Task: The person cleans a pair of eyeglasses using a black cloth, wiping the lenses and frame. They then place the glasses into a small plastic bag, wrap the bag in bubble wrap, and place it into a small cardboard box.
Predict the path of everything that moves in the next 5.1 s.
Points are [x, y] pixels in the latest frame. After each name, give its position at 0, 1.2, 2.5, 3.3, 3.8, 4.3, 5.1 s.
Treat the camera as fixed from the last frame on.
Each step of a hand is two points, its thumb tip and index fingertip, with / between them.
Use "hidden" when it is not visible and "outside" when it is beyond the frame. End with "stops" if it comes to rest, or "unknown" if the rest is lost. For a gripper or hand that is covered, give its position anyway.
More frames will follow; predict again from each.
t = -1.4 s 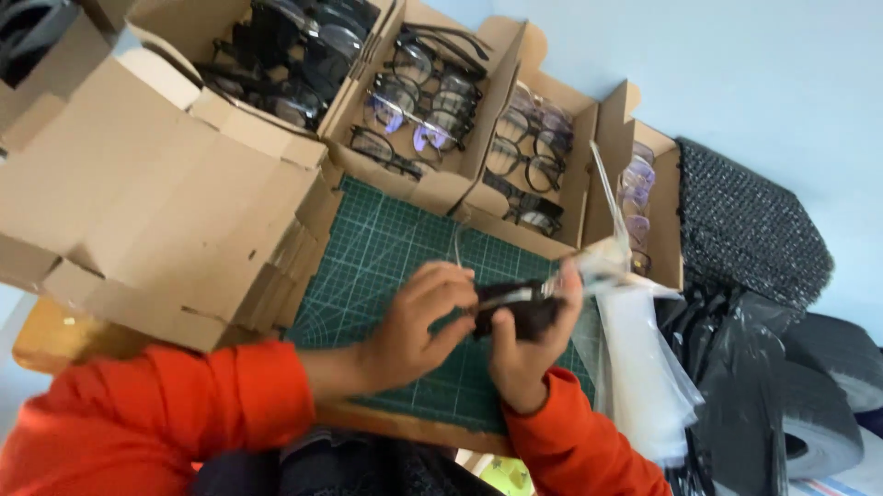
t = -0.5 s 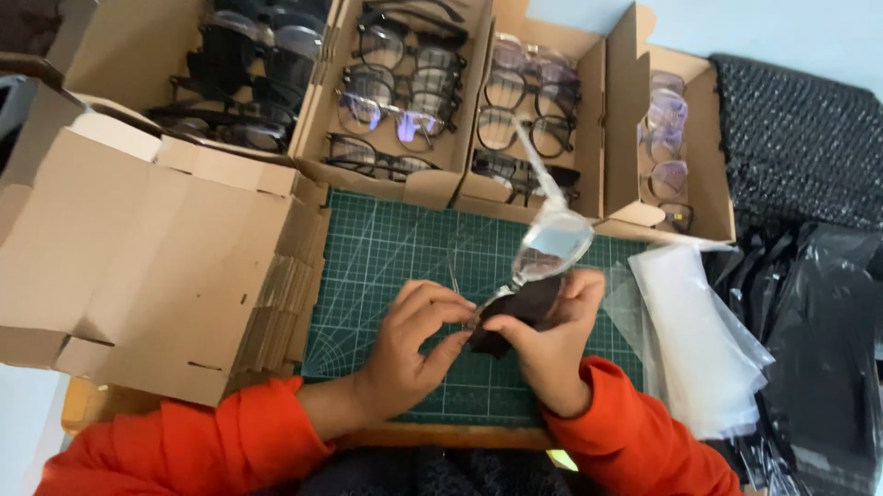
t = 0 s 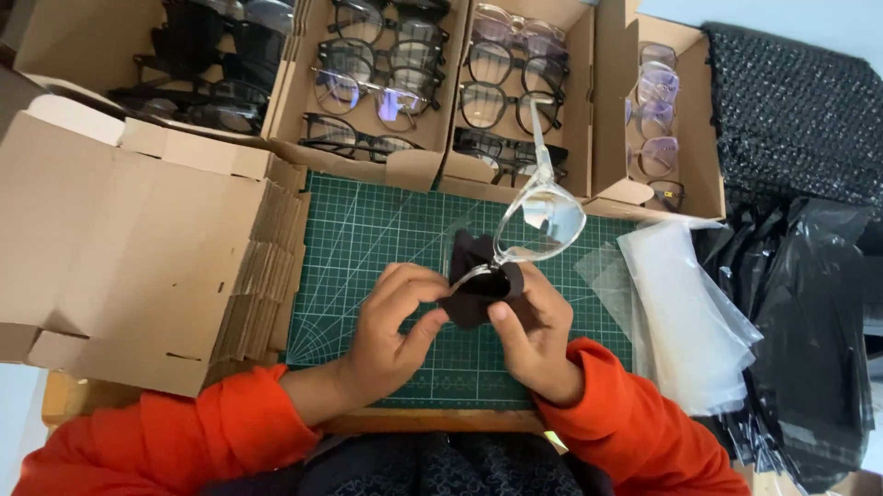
clear-framed eyeglasses: [501, 258] [511, 276] [515, 279] [511, 273] [506, 266] [507, 267] [524, 272]
black cleaning cloth: [481, 282] [488, 304] [500, 311] [489, 302] [492, 312] [492, 298] [502, 304]
left hand: [448, 307]/[458, 300] [460, 325]/[466, 314] [475, 346]/[470, 333] [454, 327]/[457, 319] [453, 324]/[457, 318] [453, 325]/[459, 312] [457, 334]/[461, 315]
right hand: [485, 297]/[479, 283] [451, 319]/[463, 318] [501, 288]/[480, 326] [468, 317]/[463, 319] [504, 289]/[471, 316] [459, 319]/[462, 310] [491, 299]/[489, 304]

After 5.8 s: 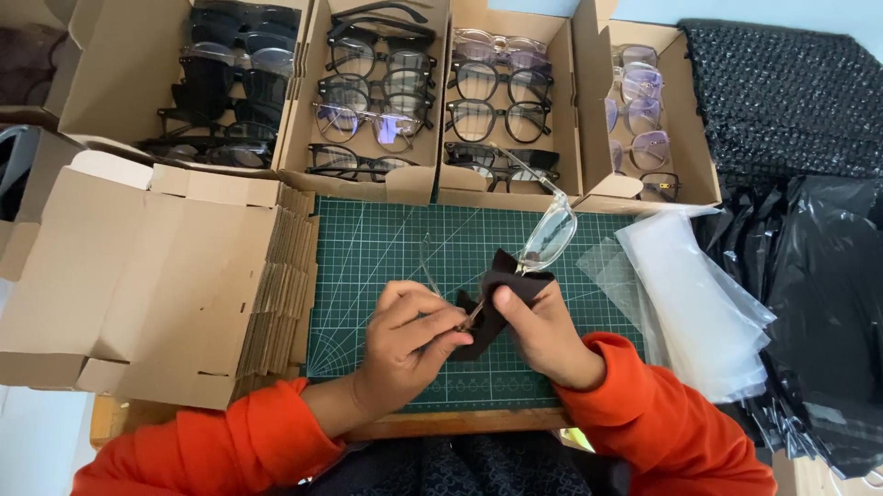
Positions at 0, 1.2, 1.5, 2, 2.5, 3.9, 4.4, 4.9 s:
right hand: [494, 294]/[484, 316] [491, 296]/[481, 312] [473, 317]/[471, 321] [476, 302]/[470, 309] [490, 291]/[481, 295] [493, 298]/[494, 300] [471, 298]/[480, 299] [473, 297]/[473, 306]

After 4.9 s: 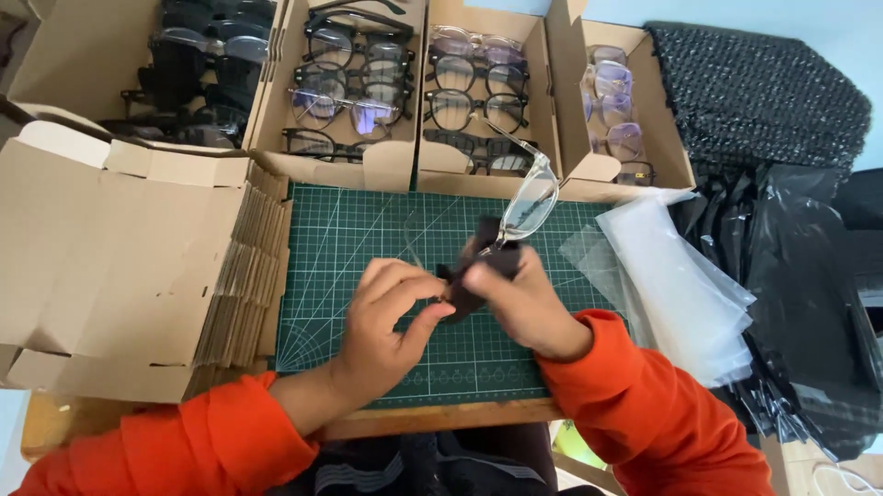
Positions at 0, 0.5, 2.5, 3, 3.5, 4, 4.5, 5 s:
clear-framed eyeglasses: [499, 240] [489, 236] [487, 229] [428, 263] [420, 249] [427, 266] [434, 282] [430, 279]
black cleaning cloth: [480, 269] [485, 269] [479, 272] [460, 259] [473, 234] [489, 236] [478, 247] [489, 219]
left hand: [450, 303]/[451, 294] [437, 293]/[442, 292] [433, 301]/[435, 280] [336, 323]/[377, 249] [323, 237]/[361, 244] [335, 245]/[369, 255] [352, 262]/[388, 272] [356, 266]/[390, 272]
right hand: [455, 265]/[455, 279] [519, 237]/[475, 241] [479, 276]/[520, 283] [459, 281]/[449, 281] [470, 251]/[475, 251] [524, 194]/[512, 211] [488, 225]/[496, 237] [510, 200]/[516, 234]

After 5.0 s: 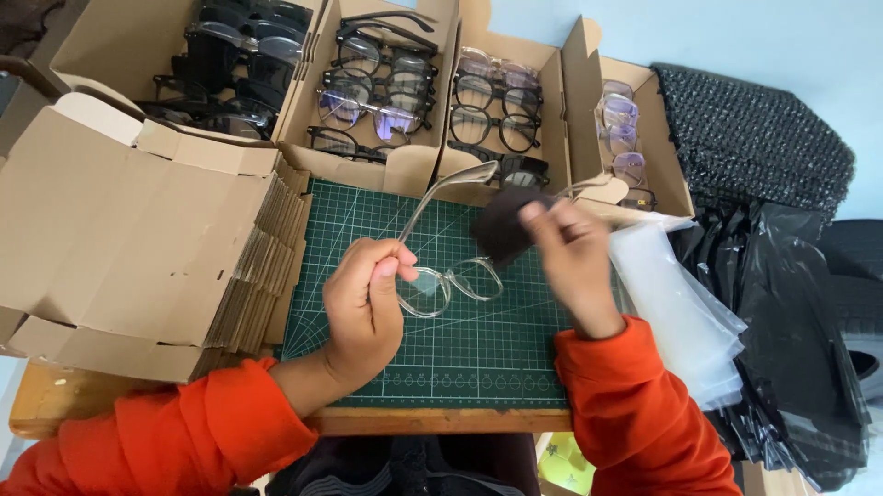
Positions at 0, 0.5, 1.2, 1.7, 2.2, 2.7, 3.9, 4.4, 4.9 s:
clear-framed eyeglasses: [448, 276] [456, 281] [454, 272] [441, 263] [444, 235] [473, 241] [483, 271] [470, 267] [468, 256]
black cleaning cloth: [506, 225] [563, 199] [515, 213] [608, 187] [477, 331] stops
left hand: [384, 254]/[415, 264] [391, 262]/[421, 274] [389, 253]/[419, 262] [385, 240]/[413, 242] [378, 238]/[408, 233] [389, 241]/[424, 241] [397, 238]/[391, 200] [373, 235]/[362, 196] [375, 234]/[372, 199]
right hand: [527, 208]/[530, 241] [590, 195]/[576, 221] [530, 206]/[518, 232] [623, 179]/[617, 190] [502, 314]/[488, 292] [562, 200]/[558, 207] [567, 206]/[553, 220] [533, 213]/[516, 225] [524, 213]/[508, 228]

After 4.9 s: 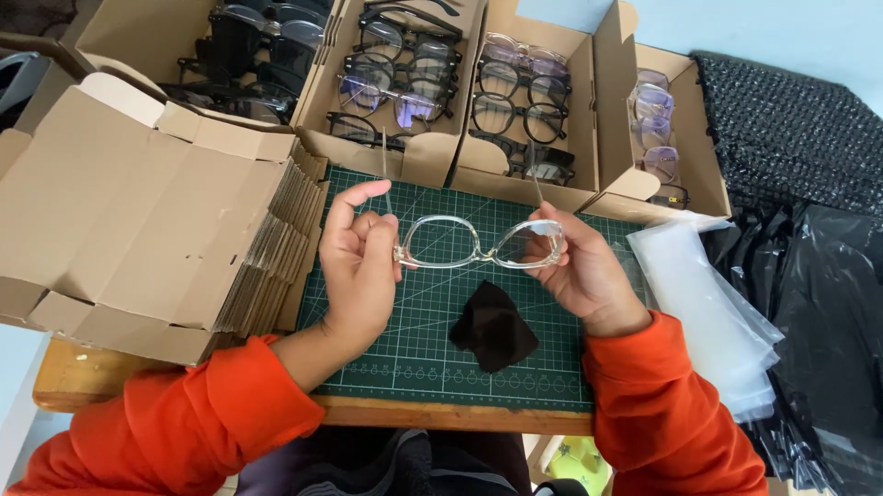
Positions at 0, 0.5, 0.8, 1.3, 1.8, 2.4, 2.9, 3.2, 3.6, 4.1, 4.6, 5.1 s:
clear-framed eyeglasses: [484, 251] [474, 260] [483, 244] [498, 220] [501, 236] [499, 255] [509, 267] [503, 265] [504, 269] [520, 236] [743, 378] [748, 376]
left hand: [389, 225]/[387, 188] [398, 212]/[397, 186] [416, 217]/[430, 204] [424, 223]/[439, 208] [422, 225]/[441, 211] [440, 239]/[461, 228] [462, 261]/[485, 254] [461, 267]/[480, 260] [467, 261]/[477, 254] [515, 327]/[522, 307] [685, 344]/[686, 325] [670, 328]/[672, 326]
right hand: [545, 207]/[528, 222] [555, 203]/[534, 204] [576, 201]/[560, 184] [649, 214]/[593, 175] [556, 232]/[542, 239] [512, 257]/[500, 233] [509, 266]/[511, 241] [508, 266]/[507, 244] [498, 280]/[503, 245] [521, 250]/[530, 234] [727, 394]/[745, 404] [736, 391]/[750, 402]

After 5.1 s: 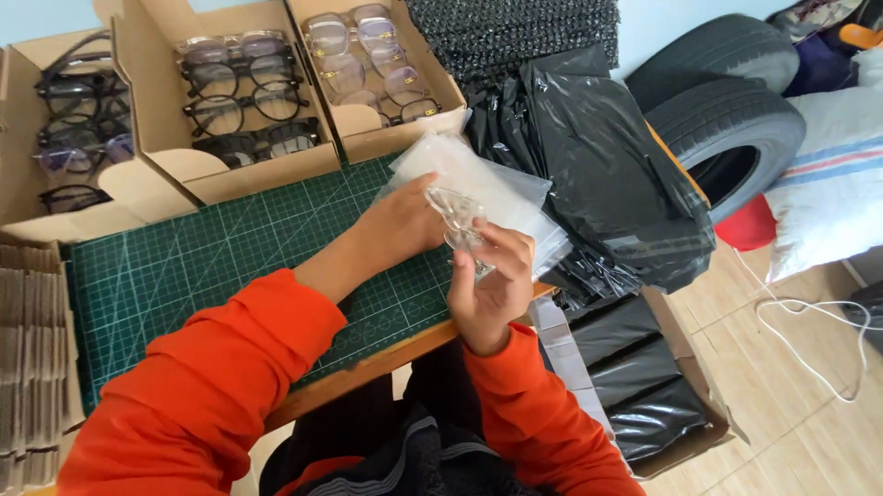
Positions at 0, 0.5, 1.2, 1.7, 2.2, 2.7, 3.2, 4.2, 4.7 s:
clear-framed eyeglasses: [462, 229] [322, 161] [275, 132] [274, 136] [248, 148] [223, 180] [203, 213] [253, 239] [242, 280]
small clear plastic bag: [430, 186] [313, 187] [253, 291] [243, 310] [235, 309] [235, 303] [240, 304] [268, 293] [248, 296]
left hand: [457, 219]/[458, 216] [319, 191]/[313, 170] [240, 232]/[265, 207] [257, 251]/[259, 228] [248, 247]/[241, 222] [243, 235]/[250, 236] [242, 237]/[254, 224] [232, 227]/[252, 218] [218, 223]/[240, 211]
right hand: [460, 245]/[473, 248] [346, 204]/[389, 183] [278, 124]/[291, 83] [270, 131]/[308, 85] [246, 152]/[294, 83] [224, 183]/[245, 77] [213, 213]/[191, 130] [247, 173]/[241, 167] [219, 203]/[214, 206]

